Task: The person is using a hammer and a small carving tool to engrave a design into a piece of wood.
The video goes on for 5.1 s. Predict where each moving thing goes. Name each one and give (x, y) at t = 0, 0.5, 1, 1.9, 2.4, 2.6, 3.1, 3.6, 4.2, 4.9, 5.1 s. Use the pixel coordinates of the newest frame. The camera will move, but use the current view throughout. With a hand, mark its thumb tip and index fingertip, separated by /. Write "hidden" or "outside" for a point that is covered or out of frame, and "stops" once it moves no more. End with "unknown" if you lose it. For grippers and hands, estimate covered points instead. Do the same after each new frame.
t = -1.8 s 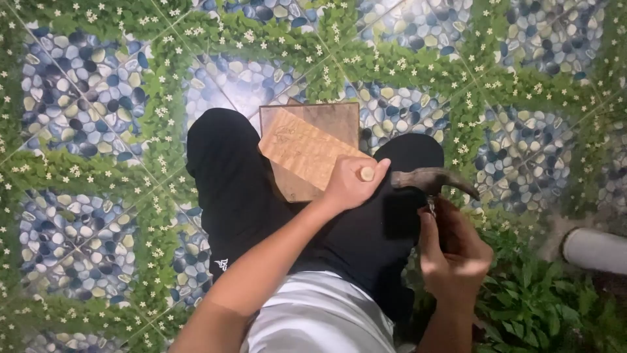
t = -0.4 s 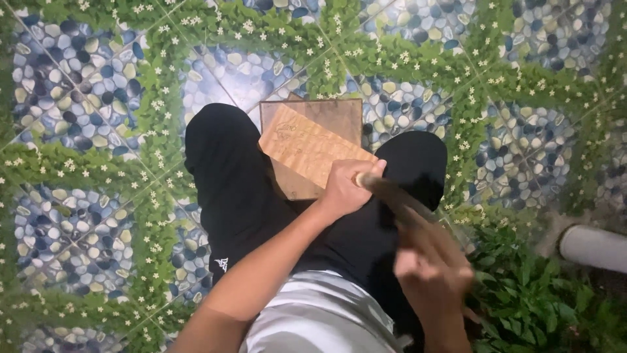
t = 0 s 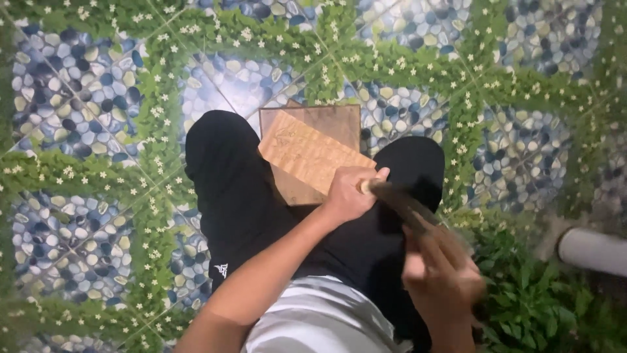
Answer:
metal claw hammer: (411, 214) (443, 206) (435, 207) (434, 207) (424, 201) (393, 187) (413, 197) (418, 190) (438, 199) (429, 197) (427, 196)
wooden-handled carving chisel: (365, 186) (339, 154) (338, 154) (344, 160) (354, 165) (355, 166) (358, 168) (361, 170) (361, 164) stops
left hand: (385, 174)/(359, 194) (364, 140)/(335, 164) (361, 140)/(335, 165) (368, 147)/(342, 171) (378, 152)/(348, 172) (380, 156)/(350, 176) (381, 155)/(355, 178) (385, 161)/(354, 178) (384, 151)/(355, 173) stops
right hand: (414, 224)/(413, 230) (439, 234)/(460, 220) (430, 234)/(445, 222) (432, 232)/(444, 218) (426, 225)/(435, 217) (395, 210)/(399, 196) (407, 244)/(420, 218) (424, 218)/(431, 204) (444, 225)/(452, 206) (432, 224)/(447, 207) (428, 222)/(443, 209)

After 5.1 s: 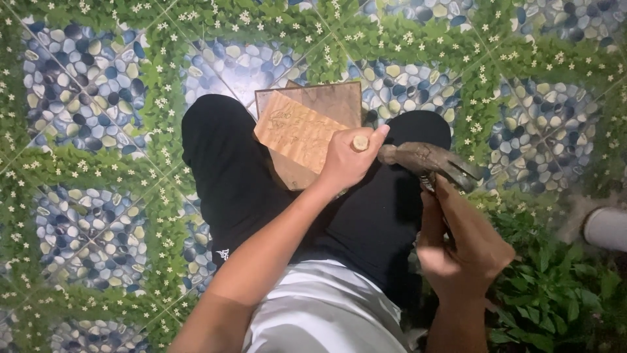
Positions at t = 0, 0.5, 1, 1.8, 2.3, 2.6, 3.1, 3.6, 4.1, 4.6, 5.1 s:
metal claw hammer: (425, 171) (409, 164) (406, 162) (439, 166) (434, 168) (433, 167) (433, 152) (413, 151) (405, 151) (435, 182) (420, 179)
wooden-handled carving chisel: (360, 143) (356, 143) (361, 145) (364, 140) (365, 141) (364, 139) (365, 139) (363, 140) (364, 142) (375, 151) (366, 141)
left hand: (384, 129)/(353, 153) (385, 132)/(354, 153) (389, 137)/(361, 158) (390, 127)/(357, 148) (390, 128)/(358, 150) (388, 127)/(359, 151) (384, 136)/(358, 149) (389, 134)/(390, 142) (384, 142)/(378, 153) (399, 140)/(366, 160) (389, 129)/(357, 153)
right hand: (427, 199)/(441, 184) (413, 192)/(420, 183) (409, 192)/(416, 175) (443, 196)/(458, 176) (438, 194)/(451, 177) (435, 195)/(451, 176) (433, 179)/(454, 167) (418, 181)/(425, 166) (411, 170)/(409, 177) (434, 203)/(438, 195) (414, 204)/(422, 189)

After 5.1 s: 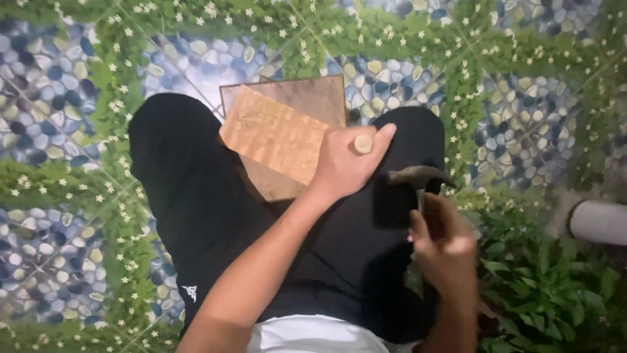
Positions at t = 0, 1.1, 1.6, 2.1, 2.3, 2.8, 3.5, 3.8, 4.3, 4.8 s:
metal claw hammer: (420, 187) (463, 185) (473, 172) (430, 166) (467, 170) (443, 161) (473, 182) (473, 182) (466, 179) (464, 180)
wooden-handled carving chisel: (362, 144) (362, 144) (374, 151) (376, 148) (379, 149) (372, 148) (376, 151) (377, 152) (366, 149) (368, 150)
left hand: (389, 129)/(352, 158) (391, 135)/(355, 159) (402, 143)/(366, 164) (399, 149)/(378, 167) (407, 143)/(372, 162) (393, 141)/(369, 164) (404, 144)/(369, 165) (405, 145)/(370, 165) (394, 140)/(361, 164) (397, 139)/(362, 163)
right hand: (415, 216)/(423, 199) (458, 210)/(465, 198) (470, 206)/(483, 198) (433, 204)/(434, 187) (457, 206)/(475, 199) (444, 198)/(451, 185) (472, 209)/(484, 202) (471, 207)/(485, 199) (461, 204)/(479, 195) (462, 204)/(475, 195)

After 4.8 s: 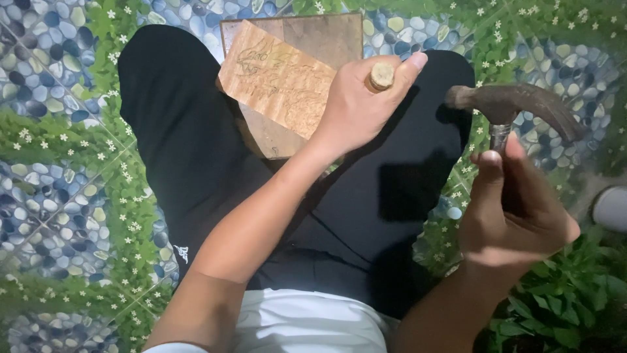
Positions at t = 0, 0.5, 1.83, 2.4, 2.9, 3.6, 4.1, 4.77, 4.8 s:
metal claw hammer: (501, 122) (503, 119) (445, 79) (472, 136) (499, 133) (508, 100) (436, 75) (480, 102) (479, 105)
left hand: (420, 60)/(371, 96) (418, 63)/(371, 98) (421, 78)/(388, 105) (421, 74)/(378, 107) (412, 68)/(366, 98) (422, 72)/(373, 100) (411, 78)/(381, 101) (407, 63)/(363, 98) (405, 62)/(363, 97)
right hand: (495, 152)/(514, 140) (496, 154)/(516, 146) (456, 134)/(453, 138) (468, 165)/(491, 153) (494, 167)/(507, 156) (497, 143)/(520, 134) (436, 125)/(453, 102) (478, 146)/(493, 135) (479, 146)/(494, 137)

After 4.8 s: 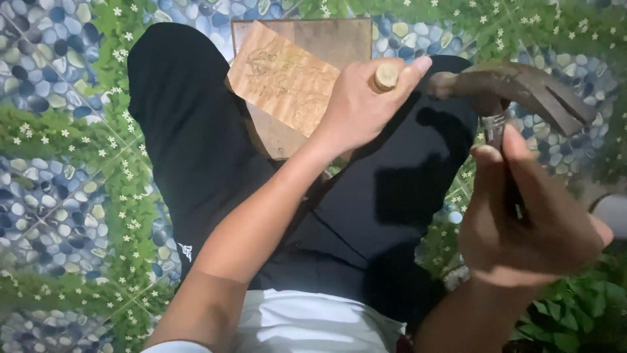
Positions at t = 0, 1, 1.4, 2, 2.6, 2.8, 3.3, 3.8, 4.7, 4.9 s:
metal claw hammer: (493, 110) (480, 94) (443, 87) (483, 89) (487, 100) (485, 101) (477, 100) (472, 100) (452, 92) (432, 95)
wooden-handled carving chisel: (385, 77) (388, 83) (386, 85) (382, 84) (378, 82) (375, 79) (374, 78) (375, 79) (375, 86) (369, 81)
left hand: (422, 67)/(377, 100) (413, 77)/(391, 106) (424, 83)/(393, 107) (410, 75)/(379, 105) (416, 70)/(370, 103) (412, 69)/(367, 100) (411, 65)/(366, 98) (413, 68)/(371, 102) (391, 93)/(370, 107) (397, 88)/(375, 107)
right hand: (491, 151)/(509, 142) (482, 145)/(491, 139) (439, 131)/(449, 118) (480, 140)/(486, 131) (479, 147)/(484, 128) (480, 150)/(487, 137) (476, 148)/(487, 133) (469, 144)/(481, 131) (455, 141)/(458, 132) (434, 136)/(439, 123)

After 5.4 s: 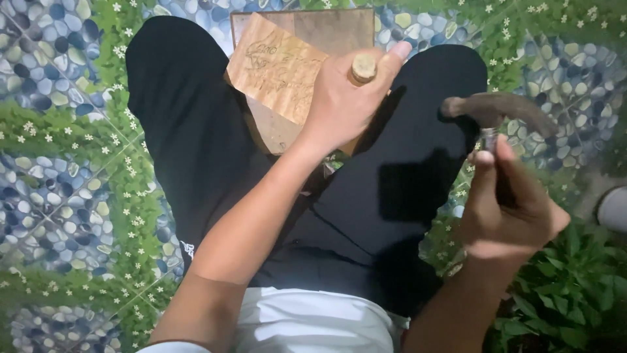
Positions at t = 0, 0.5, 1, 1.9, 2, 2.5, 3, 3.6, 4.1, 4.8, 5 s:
metal claw hammer: (489, 125) (472, 123) (471, 124) (517, 70) (446, 78) (497, 80) (463, 126) (468, 125) (463, 125) (432, 68) (429, 60)
wooden-handled carving chisel: (362, 69) (363, 67) (376, 71) (374, 66) (373, 66) (384, 67) (380, 79) (370, 72) (373, 74) (370, 73) (381, 75)
left hand: (401, 53)/(358, 93) (402, 51)/(362, 90) (414, 59)/(368, 92) (415, 54)/(364, 88) (409, 70)/(378, 92) (417, 62)/(384, 93) (422, 71)/(373, 102) (413, 60)/(365, 96) (414, 63)/(366, 95) (408, 70)/(375, 99) (411, 72)/(384, 99)
right hand: (489, 154)/(503, 143) (470, 153)/(490, 140) (471, 153)/(490, 140) (515, 127)/(488, 136) (444, 126)/(448, 113) (475, 144)/(491, 135) (464, 156)/(481, 141) (468, 154)/(486, 140) (461, 154)/(480, 140) (444, 120)/(446, 126) (426, 112)/(437, 83)

